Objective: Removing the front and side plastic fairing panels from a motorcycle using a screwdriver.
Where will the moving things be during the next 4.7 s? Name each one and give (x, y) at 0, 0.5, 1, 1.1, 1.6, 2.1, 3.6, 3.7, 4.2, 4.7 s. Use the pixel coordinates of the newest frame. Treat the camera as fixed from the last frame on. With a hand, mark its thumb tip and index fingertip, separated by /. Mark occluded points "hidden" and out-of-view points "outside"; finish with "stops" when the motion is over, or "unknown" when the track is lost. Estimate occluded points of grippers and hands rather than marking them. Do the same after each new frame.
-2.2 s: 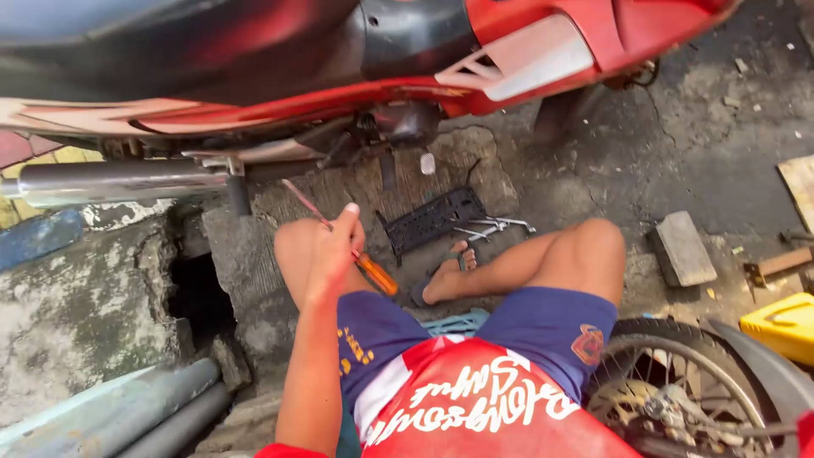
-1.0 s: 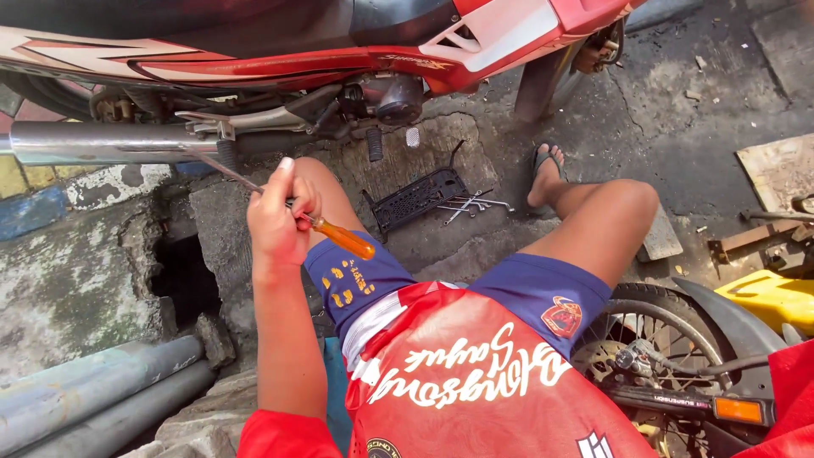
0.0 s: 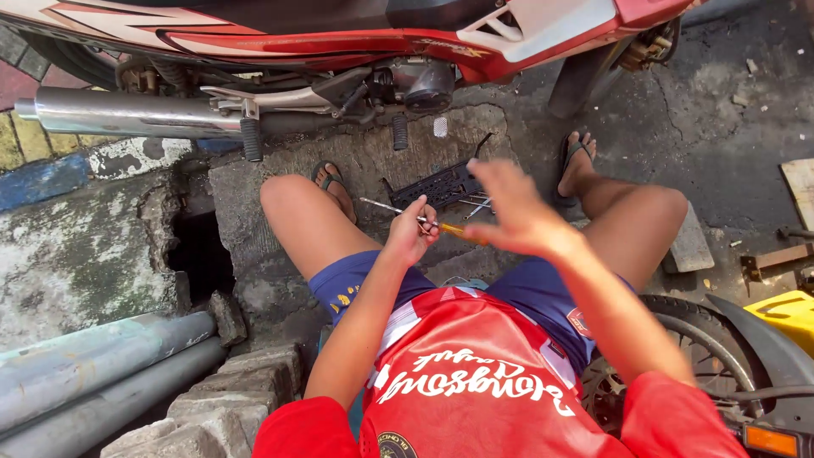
orange-handled screwdriver: (426, 223) (512, 188) (478, 190) (481, 190) (480, 192) (463, 208) (442, 201) (442, 202) (448, 199) (484, 180)
handful of screws and washers: (425, 226) (436, 213) (435, 207) (433, 207) (429, 208) (429, 208) (440, 221) (440, 222) (438, 219) (430, 223)
left hand: (425, 196)/(434, 220) (430, 194)/(454, 188) (425, 193)/(455, 177) (421, 194)/(452, 176) (414, 198)/(448, 176) (412, 192)/(448, 178) (436, 200)/(457, 208) (437, 200)/(457, 209) (434, 197)/(454, 204) (432, 207)/(439, 212)
right hand: (458, 254)/(456, 188) (495, 219)/(494, 218) (468, 217)/(469, 215) (470, 216)/(470, 215) (470, 216)/(470, 215) (458, 222)/(460, 220) (448, 222)/(454, 221) (447, 221)/(453, 221) (449, 221)/(453, 221) (471, 209)/(471, 209)

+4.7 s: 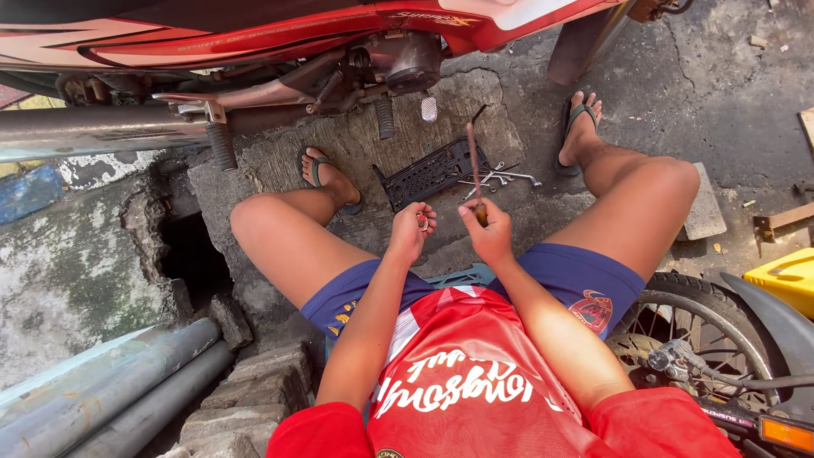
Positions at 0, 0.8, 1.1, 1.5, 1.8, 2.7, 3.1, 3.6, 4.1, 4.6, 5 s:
orange-handled screwdriver: (476, 178) (448, 191) (460, 210) (473, 191) (493, 185) (499, 172) (500, 163) (493, 171) (457, 192) (432, 208) (441, 178)
handful of screws and washers: (422, 221) hidden hidden hidden hidden hidden (393, 179) stops
black perforated rack: (434, 172) (434, 172) (434, 172) (442, 174) (455, 170) (477, 165) stops
left hand: (423, 204)/(430, 210) (390, 199)/(395, 203) (403, 197)/(407, 202) (396, 207)/(401, 212) (395, 207)/(400, 212) (387, 180)/(392, 186) (384, 180)/(377, 179) (367, 174)/(369, 176) (447, 188)/(448, 189) (443, 209)/(441, 209) (443, 173)/(441, 184)
right hand: (464, 211)/(464, 211) (444, 217)/(454, 227) (446, 200)/(451, 206) (450, 187)/(458, 193) (470, 184)/(480, 185) (474, 190)/(479, 192) (476, 182)/(484, 184) (470, 186)/(480, 188) (453, 223)/(460, 224) (447, 233)/(451, 229) (452, 210)/(455, 201)

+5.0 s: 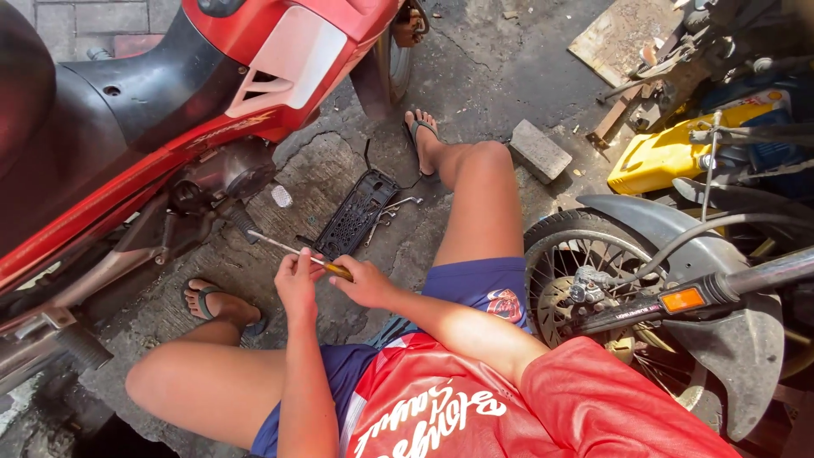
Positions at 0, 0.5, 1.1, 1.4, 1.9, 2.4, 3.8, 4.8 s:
orange-handled screwdriver: (305, 256) (301, 259) (304, 250) (298, 253) (314, 211) (347, 122) (351, 96) outside
left hand: (304, 251)/(309, 261) (314, 256)/(318, 267) (316, 260)/(322, 259) (308, 257)/(311, 266) (312, 233)/(313, 223) (228, 219)/(255, 228) (241, 233)/(251, 221) (254, 241)/(259, 233)
right hand: (331, 278)/(332, 266) (326, 282)/(325, 266) (327, 273)/(326, 272) (327, 298)/(328, 286) (320, 254)/(316, 239) (342, 171)/(338, 158) (339, 139)/(341, 103) (235, 39)/outside

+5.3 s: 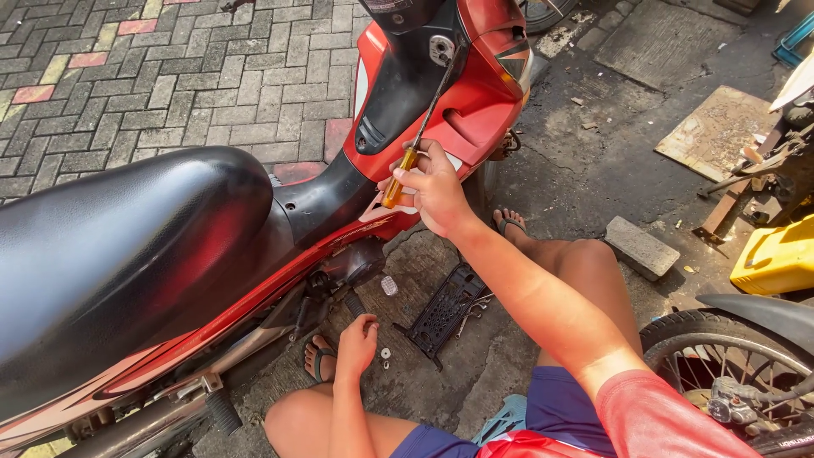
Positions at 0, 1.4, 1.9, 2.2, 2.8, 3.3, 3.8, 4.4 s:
orange-handled screwdriver: (417, 137) (411, 125) (404, 126) (403, 120) (399, 117) (405, 114) (406, 110) (400, 118)
left hand: (374, 326)/(376, 319) (379, 189)/(369, 173) (373, 183)/(361, 168) (365, 177)/(357, 164) (362, 163)/(360, 165) (373, 166)/(360, 161) (359, 161)/(365, 179) (360, 154)/(360, 164)
right hand: (395, 171)/(405, 150) (383, 160)/(392, 131) (380, 148)/(375, 144) (367, 132)/(378, 143) (367, 132)/(376, 137) (386, 135)/(370, 124) (382, 136)/(372, 131) (373, 145)/(375, 131)

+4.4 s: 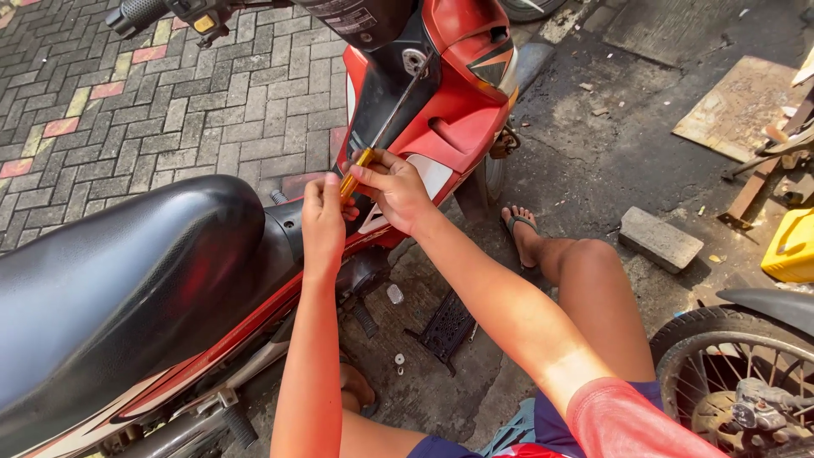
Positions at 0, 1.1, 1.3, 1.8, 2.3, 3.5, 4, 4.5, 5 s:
orange-handled screwdriver: (376, 137) (368, 131) (364, 131) (362, 131) (362, 136) (365, 138) (365, 137) (362, 134) (357, 134)
left hand: (337, 178)/(340, 186) (318, 168)/(334, 181) (320, 173)/(328, 170) (314, 164)/(326, 161) (326, 176)/(331, 162) (319, 165)/(338, 162) (331, 177)/(330, 176) (316, 165)/(334, 179) (316, 171)/(321, 166)
right hand: (351, 167)/(354, 152) (421, 32)/(415, 3) stops

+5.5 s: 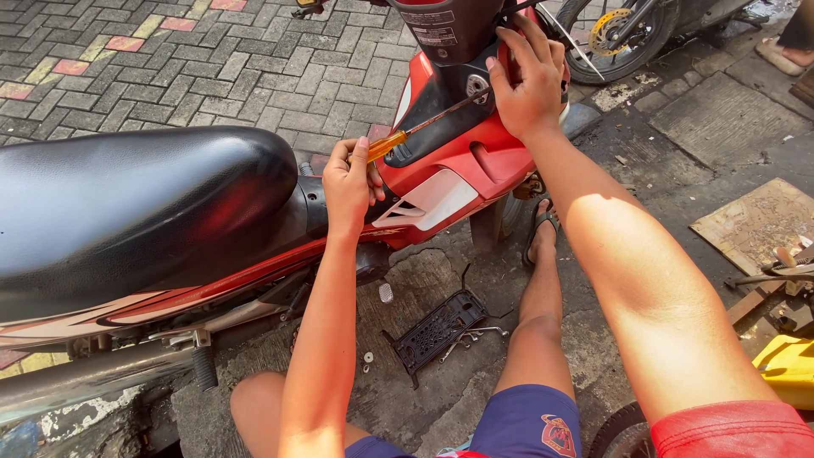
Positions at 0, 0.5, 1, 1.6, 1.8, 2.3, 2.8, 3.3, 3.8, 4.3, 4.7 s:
left hand: (362, 140)/(371, 153) (365, 148)/(375, 142) (366, 146)/(370, 156) (363, 148)/(366, 154) (365, 147)/(377, 155) (369, 159)/(366, 156) (361, 141)/(376, 161) (366, 154)/(366, 156) (361, 142)/(374, 170) (363, 148)/(371, 139) (360, 143)/(363, 149)

